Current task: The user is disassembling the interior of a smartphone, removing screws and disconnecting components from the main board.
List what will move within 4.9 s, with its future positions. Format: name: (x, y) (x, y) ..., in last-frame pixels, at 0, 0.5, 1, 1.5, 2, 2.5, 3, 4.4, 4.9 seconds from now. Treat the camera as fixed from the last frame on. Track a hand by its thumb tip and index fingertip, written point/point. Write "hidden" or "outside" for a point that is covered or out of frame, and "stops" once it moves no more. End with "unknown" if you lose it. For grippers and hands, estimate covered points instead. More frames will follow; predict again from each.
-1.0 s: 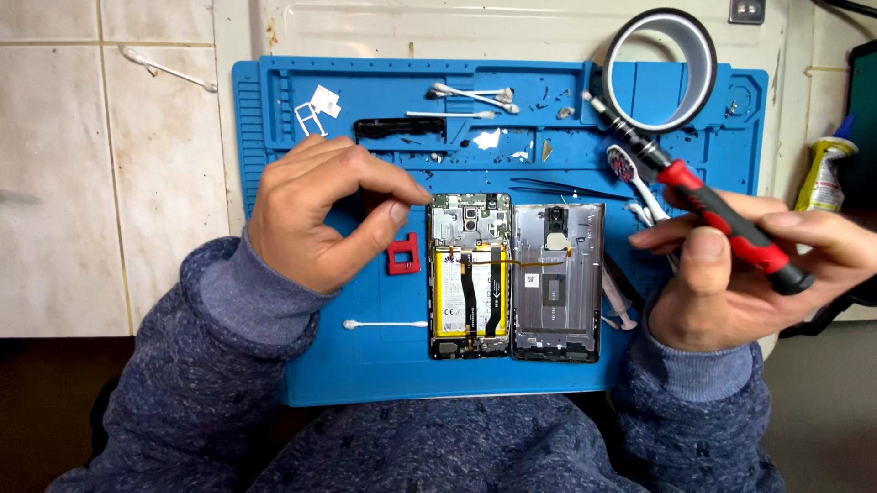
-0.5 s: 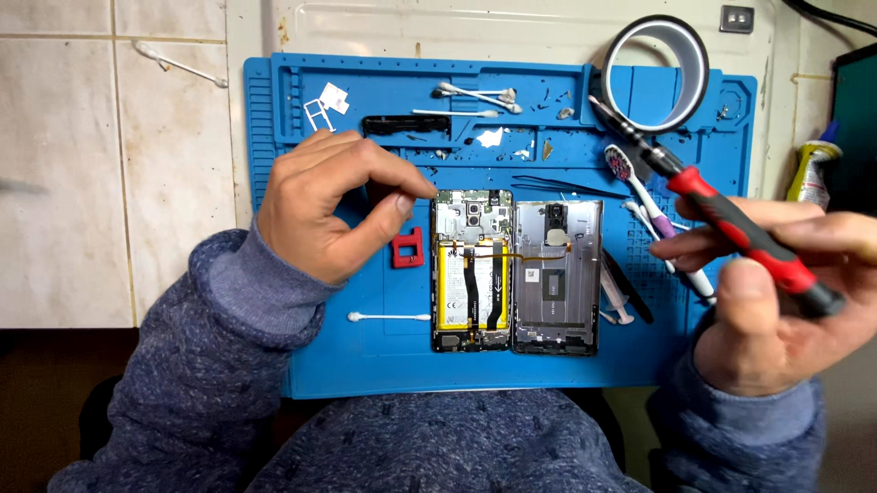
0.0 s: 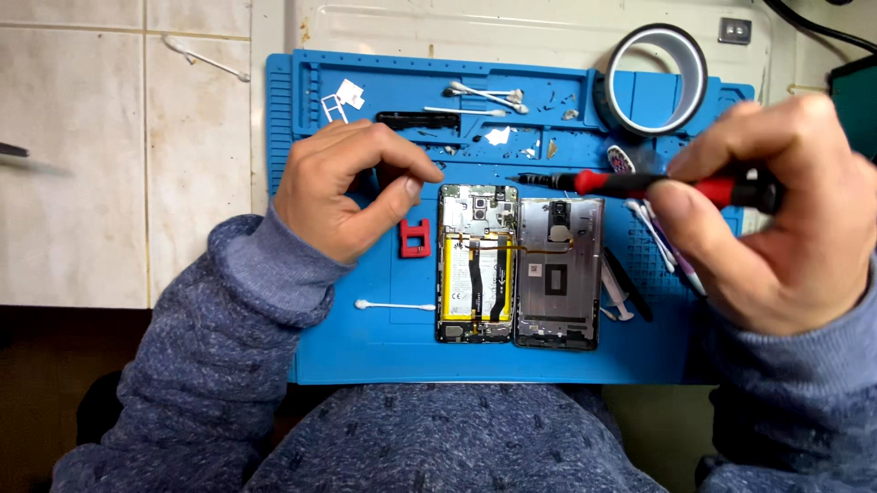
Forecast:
red and black precision screwdriver: (644, 186) (594, 85) (616, 84) (616, 103) (609, 118) (609, 121) (599, 133) (567, 160) (527, 183)
right hand: (666, 182)/(711, 159) (622, 76)/(719, 8) (659, 65)/(651, 60) (648, 83)/(657, 76) (636, 106)/(710, 56) (627, 108)/(712, 62) (620, 119)/(714, 72) (593, 148)/(670, 95) (538, 204)/(557, 181)

